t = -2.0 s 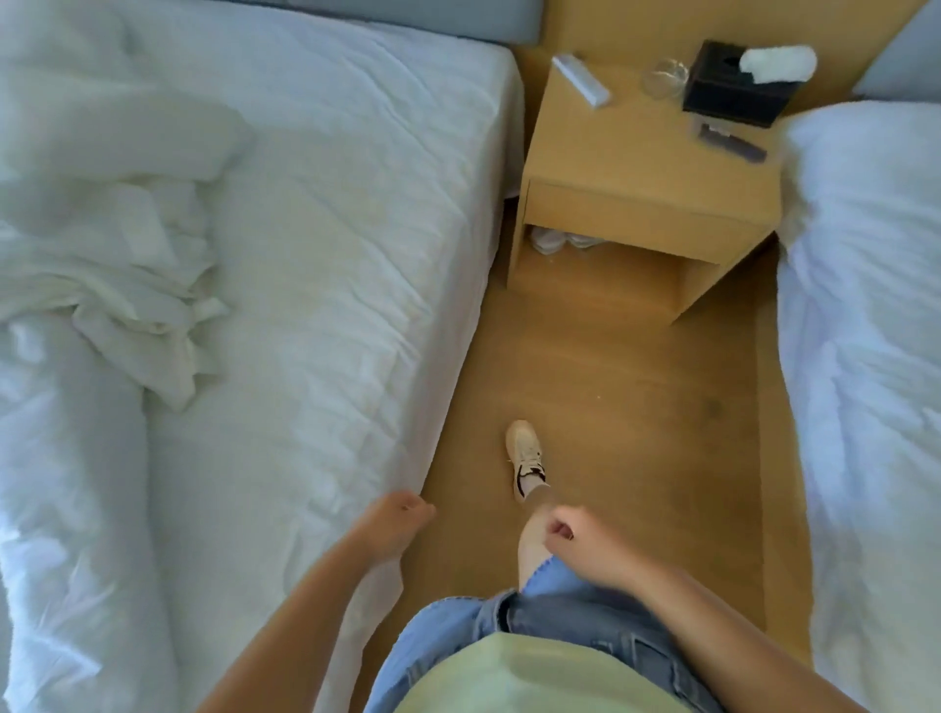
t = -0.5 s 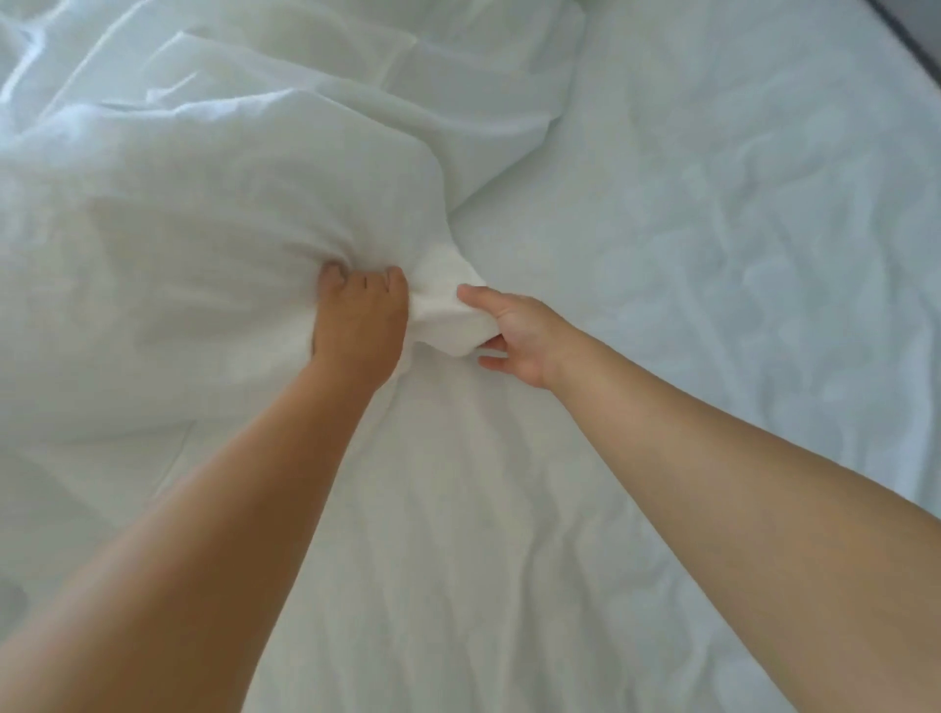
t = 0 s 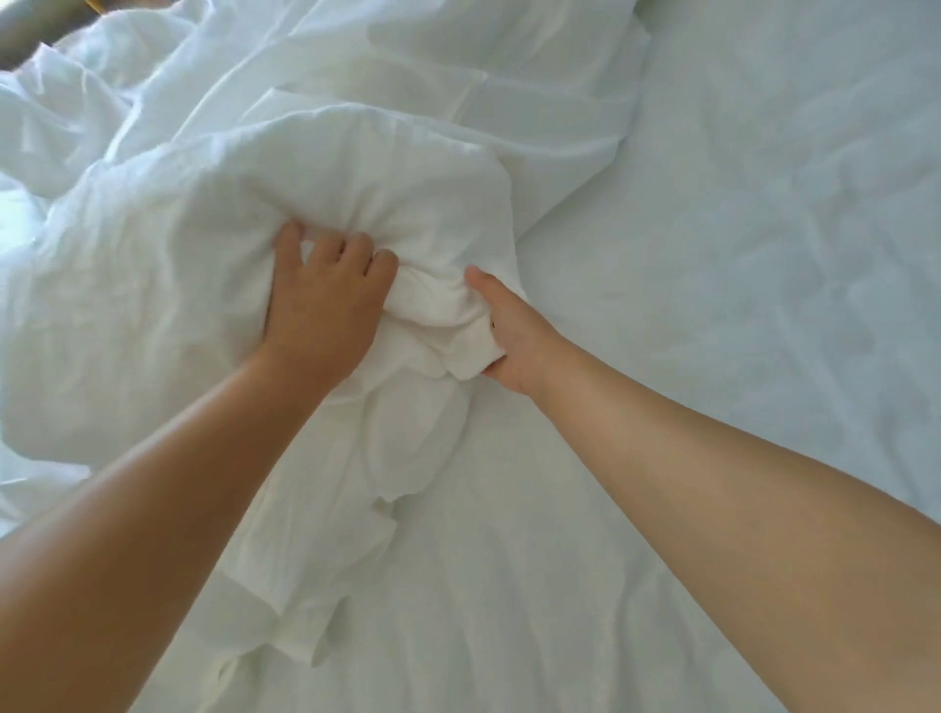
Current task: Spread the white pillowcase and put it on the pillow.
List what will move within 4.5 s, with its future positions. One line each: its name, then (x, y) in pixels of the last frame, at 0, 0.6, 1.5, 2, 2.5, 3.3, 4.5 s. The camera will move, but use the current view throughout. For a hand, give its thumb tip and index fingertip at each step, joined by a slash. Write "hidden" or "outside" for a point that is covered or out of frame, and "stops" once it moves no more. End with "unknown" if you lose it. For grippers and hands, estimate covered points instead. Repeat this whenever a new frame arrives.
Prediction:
white duvet cover: (309, 250) (186, 277) (102, 195) (201, 154) (229, 102) (74, 174) hidden
left hand: (346, 284)/(358, 268) (435, 375)/(435, 316) (361, 223)/(338, 208) (351, 64)/(319, 88) (372, 86)/(353, 120) (418, 356)/(339, 190) outside
right hand: (453, 270)/(446, 288) (501, 344)/(484, 367) (455, 188)/(432, 245) (449, 119)/(451, 156) (431, 102)/(469, 165) (421, 278)/(394, 278) outside

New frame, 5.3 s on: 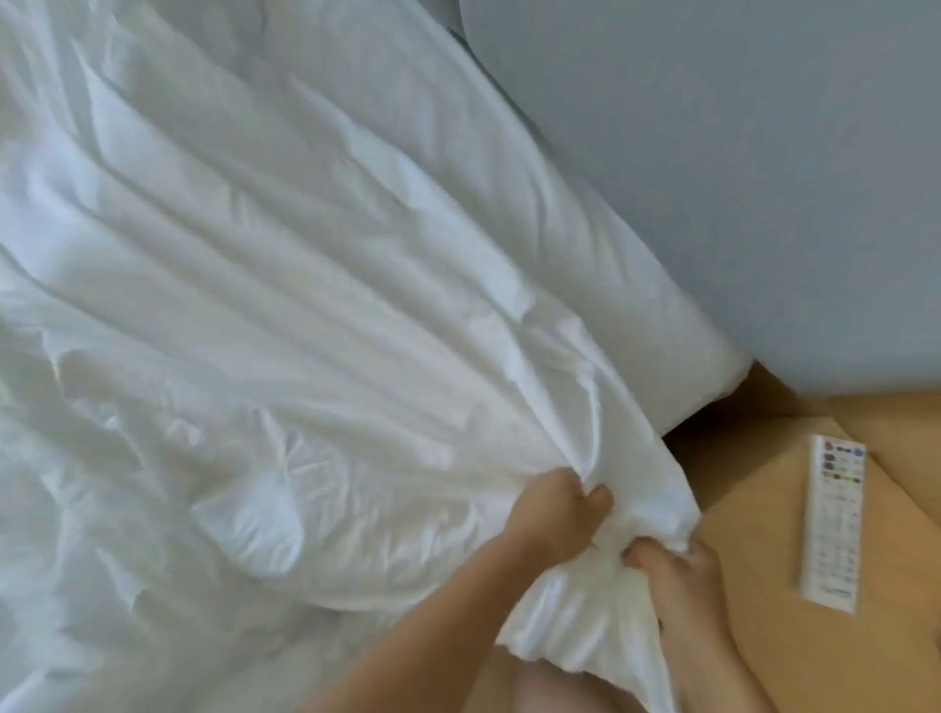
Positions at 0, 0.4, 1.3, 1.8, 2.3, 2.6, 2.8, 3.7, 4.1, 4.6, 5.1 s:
white duvet cover: (279, 353) (291, 350) (155, 319) (237, 298) (272, 267) (287, 314) (297, 303) (329, 347) (382, 266) (397, 231) (303, 153)
left hand: (604, 484)/(589, 515) (452, 348)/(431, 386) (175, 347)/(179, 360) (330, 310)/(301, 342) (362, 268)/(369, 275) (413, 282)/(387, 269) (419, 294)/(408, 266) (414, 311)/(382, 285) (462, 93)/(399, 117) (587, 220)/(559, 213) (363, 152)/(374, 122)
right hand: (624, 557)/(618, 535) (577, 452)/(600, 406) (340, 333)/(347, 339) (404, 314)/(435, 304) (458, 271)/(464, 285) (541, 239)/(546, 244) (435, 307)/(475, 299) (473, 392)/(508, 410) (560, 336)/(571, 366) (653, 370)/(661, 381) (433, 143)/(437, 129)

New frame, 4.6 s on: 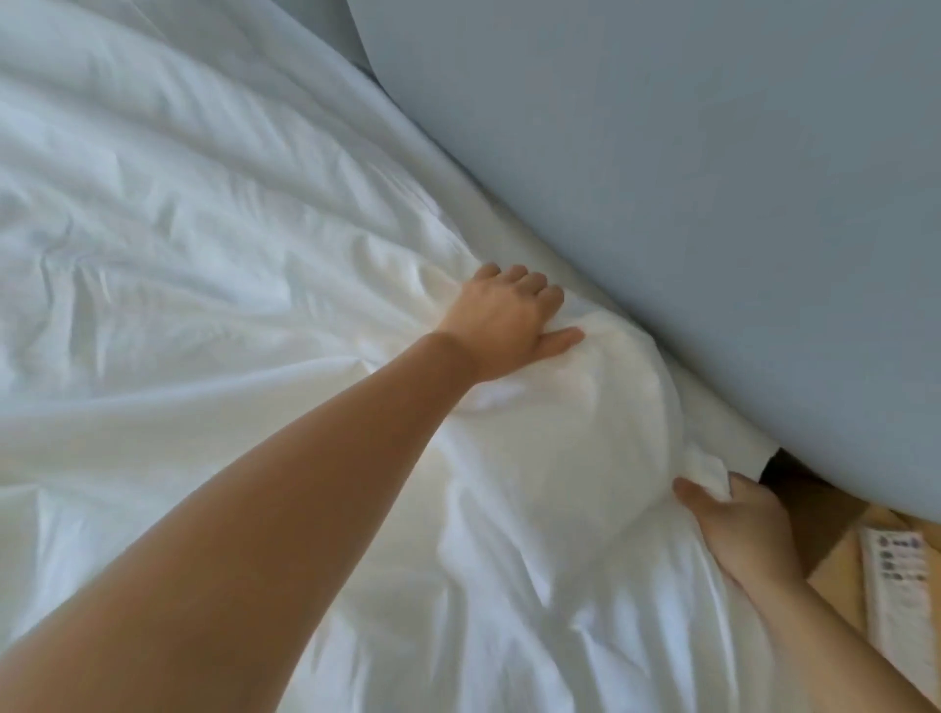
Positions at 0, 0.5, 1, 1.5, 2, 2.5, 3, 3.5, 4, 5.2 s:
white duvet cover: (324, 353) (167, 262) (40, 243) (65, 217) (53, 218) (35, 164) (112, 239) (216, 391) (224, 476) (430, 617)
left hand: (579, 322)/(536, 307) (257, 248)/(266, 201) (167, 266)/(168, 278) (208, 152)/(221, 177) (198, 130)/(176, 174) (158, 102)/(173, 124) (264, 217)/(251, 200) (336, 513)/(334, 485) (207, 608)/(189, 614) outside
right hand: (676, 483)/(688, 496) (355, 240)/(357, 215) (236, 207)/(267, 182) (272, 160)/(288, 180) (327, 150)/(331, 177) (214, 100)/(232, 125) (362, 147)/(383, 174) (364, 398)/(401, 338) (466, 559)/(481, 497) (696, 699)/(694, 666)

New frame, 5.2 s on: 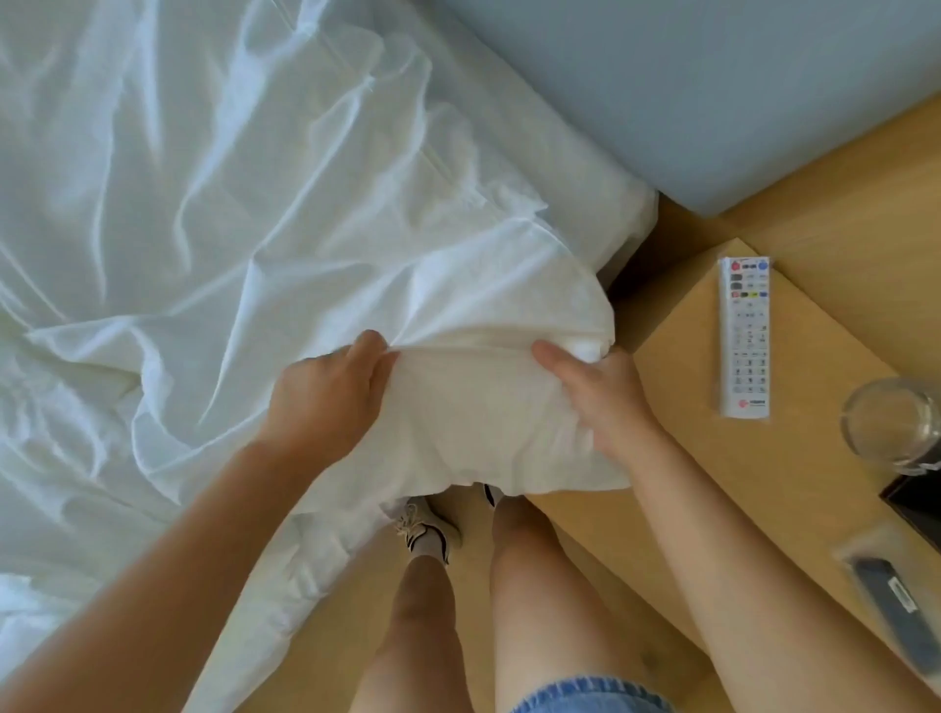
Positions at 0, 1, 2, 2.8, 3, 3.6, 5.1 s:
white duvet cover: (294, 250) (70, 371) (190, 307) (22, 427) (34, 447) outside outside
left hand: (395, 354)/(370, 375) (76, 542)/(81, 530) (237, 412)/(213, 430) outside outside outside outside
right hand: (531, 342)/(544, 340) (223, 514)/(220, 440) (306, 442)/(252, 385) (292, 433)/(274, 418) (285, 470)/(263, 412) (8, 683)/(4, 651) outside

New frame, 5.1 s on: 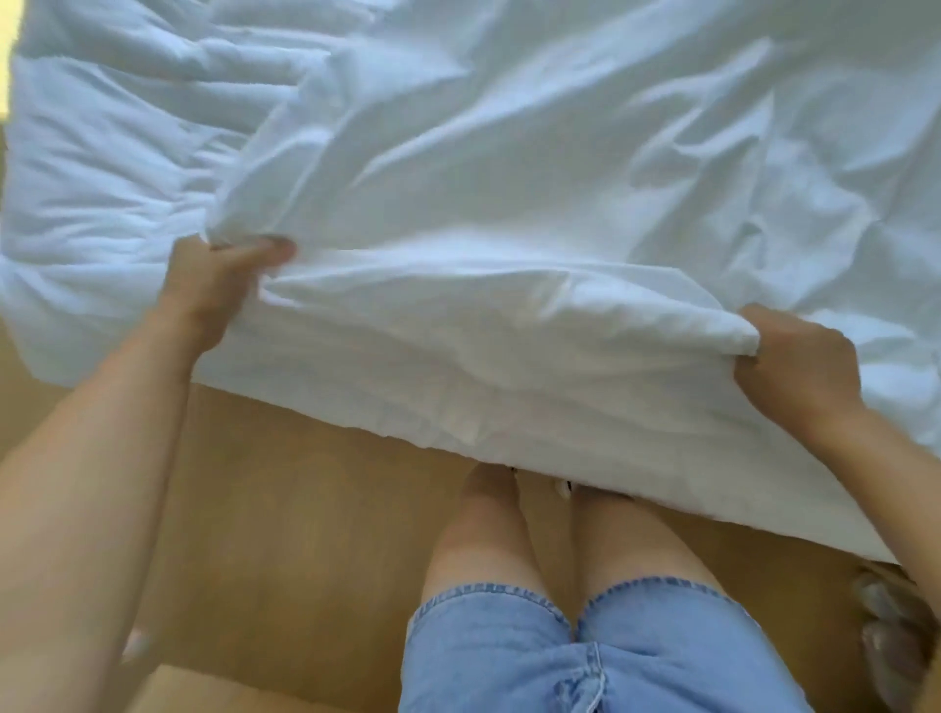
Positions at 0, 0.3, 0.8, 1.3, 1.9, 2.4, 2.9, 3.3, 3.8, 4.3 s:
white duvet cover: (603, 235) (604, 205) (520, 204) (388, 163) (552, 96) outside outside outside outside (348, 36)
left hand: (298, 250)/(285, 247) (356, 301)/(361, 287) (342, 291)/(347, 272) (61, 164)/(136, 177) (355, 177)/(420, 110) outside outside outside outside/(303, 62) (106, 35)/(161, 54)
right hand: (763, 348)/(752, 352) (560, 381)/(562, 316) (502, 284)/(488, 278) (510, 307)/(512, 309) outside (516, 6)/outside outside outside (264, 6)/(244, 30) (218, 156)/(227, 160)

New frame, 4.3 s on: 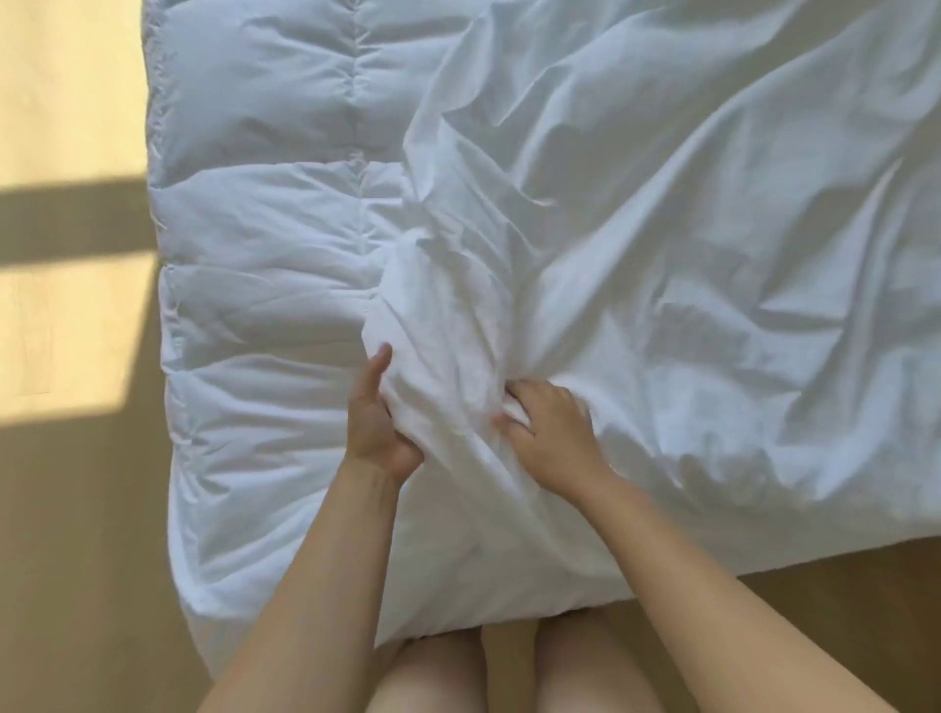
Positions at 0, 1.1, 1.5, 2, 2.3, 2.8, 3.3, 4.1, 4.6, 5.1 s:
white duvet cover: (662, 279) (696, 306) (684, 315) (571, 366) (583, 390) (569, 386) (519, 397) (589, 372) (622, 357) (587, 396)
left hand: (405, 353)/(445, 346) (590, 406)/(567, 387) (561, 469)/(541, 443) (285, 569)/(296, 546) (303, 549)/(363, 523) (340, 506)/(374, 486) (373, 517)/(381, 498) (374, 575)/(362, 567) (390, 283)/(428, 282) (375, 341)/(392, 356)
right hand: (501, 410)/(502, 408) (622, 415)/(616, 412) (638, 406)/(677, 405) (750, 390)/(767, 388) (679, 440)/(692, 405) (462, 507)/(433, 439) (463, 470)/(458, 445) (652, 421)/(653, 399) (404, 411)/(443, 351) (327, 565)/(322, 583)

